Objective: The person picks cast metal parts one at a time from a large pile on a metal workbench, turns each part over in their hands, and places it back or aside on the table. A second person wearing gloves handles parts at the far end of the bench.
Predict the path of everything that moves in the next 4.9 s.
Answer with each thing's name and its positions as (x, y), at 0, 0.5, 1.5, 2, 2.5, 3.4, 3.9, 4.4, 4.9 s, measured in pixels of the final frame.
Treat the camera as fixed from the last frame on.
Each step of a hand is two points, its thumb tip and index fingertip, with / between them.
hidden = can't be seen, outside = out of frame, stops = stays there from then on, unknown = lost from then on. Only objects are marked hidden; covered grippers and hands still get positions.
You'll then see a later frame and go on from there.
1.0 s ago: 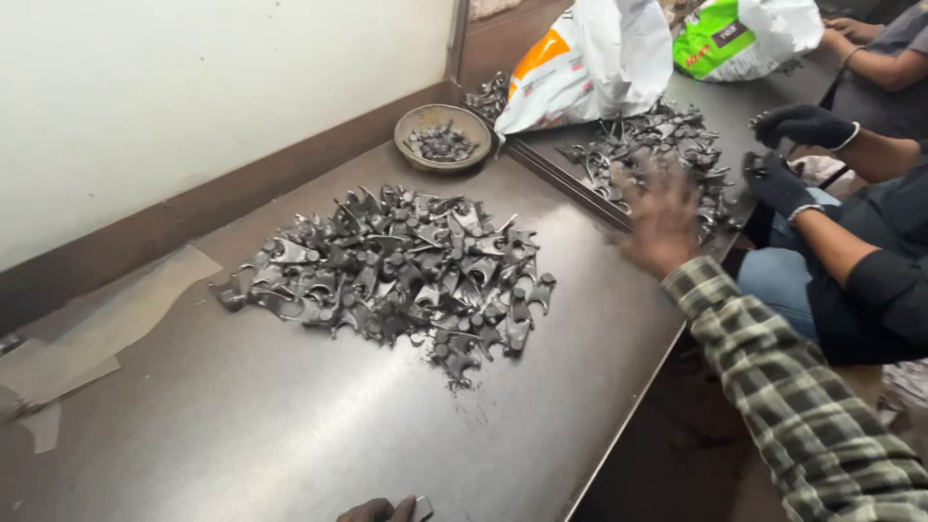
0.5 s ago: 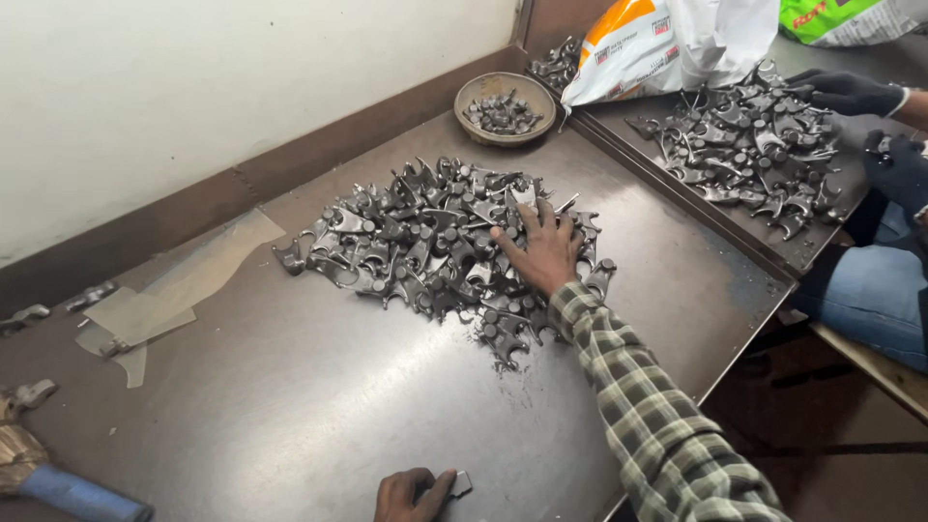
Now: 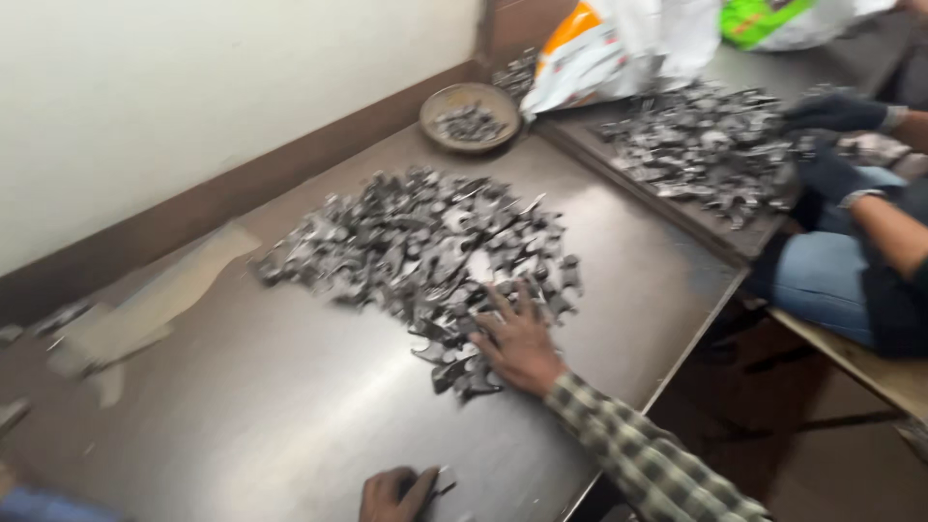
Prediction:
cast metal shift fork: hidden (474, 419) (486, 501) hidden hidden hidden hidden hidden hidden
cast metal shift fork: hidden (561, 391) (561, 391) (575, 396) (512, 471) (547, 448) hidden hidden hidden
cast metal shift fork: hidden (496, 381) (496, 381) (496, 381) (496, 381) (496, 381) (502, 410) (474, 495) (634, 232)
flat notched metal gauge: (439, 496) (455, 507) (459, 518) (458, 514) (461, 514) (460, 511) (462, 510) (456, 513) (450, 509)
left hand: (459, 489)/(449, 437) outside/(440, 471) outside/(445, 474) outside/(447, 473) outside/(447, 472) outside/(448, 472) outside/(450, 471) outside/(445, 468) outside/(440, 464)
right hand: (461, 327)/(465, 302) (489, 431)/(474, 412) (519, 503)/(502, 475) (565, 415)/(584, 389) (535, 476)/(521, 449) (546, 459)/(522, 425) (534, 423)/(521, 398) (515, 492)/(499, 464) (644, 257)/(635, 233)

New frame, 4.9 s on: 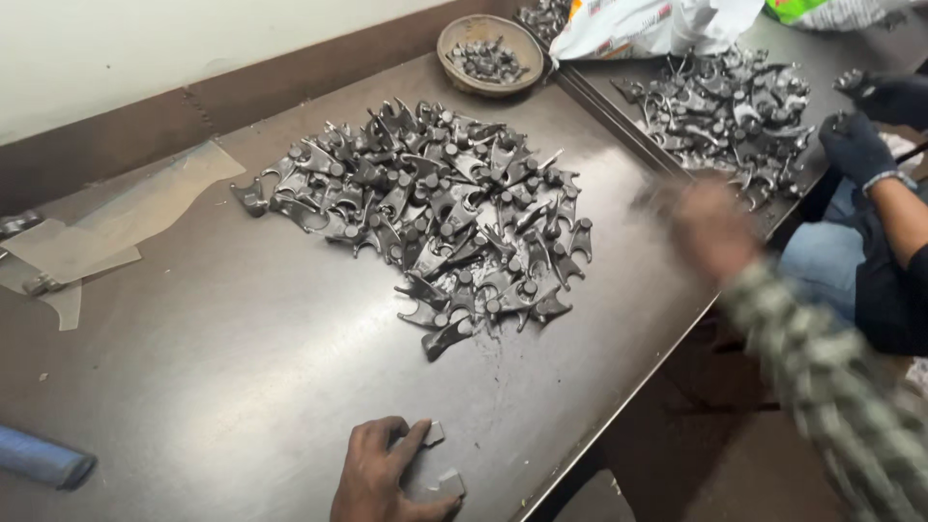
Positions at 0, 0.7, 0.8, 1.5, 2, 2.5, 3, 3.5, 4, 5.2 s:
dark cast metal shift fork: (447, 338) (452, 344) (476, 375) (485, 443) (470, 447) hidden hidden hidden hidden hidden
cast metal shift fork: (420, 312) (420, 312) (420, 312) (420, 312) (420, 312) (420, 312) (483, 412) (471, 449) hidden hidden
cast metal shift fork: hidden hidden hidden (518, 297) (518, 297) (518, 297) (518, 297) (518, 297) (512, 307) (470, 447)
left hand: (449, 500)/(427, 417) (456, 507)/(430, 422) (458, 508)/(431, 425) (469, 505)/(436, 423) (467, 503)/(437, 423) (467, 503)/(437, 422) (471, 502)/(440, 423) (466, 502)/(437, 421) (471, 504)/(439, 424) (464, 500)/(436, 421)
right hand: (661, 229)/(656, 202) (470, 363)/(439, 348) (479, 373)/(457, 351) (509, 448)/(494, 418) (497, 449)/(484, 420) (475, 351)/(476, 322) (497, 416)/(487, 385) (514, 446)/(495, 413) (538, 337)/(505, 309) (512, 457)/(494, 420)

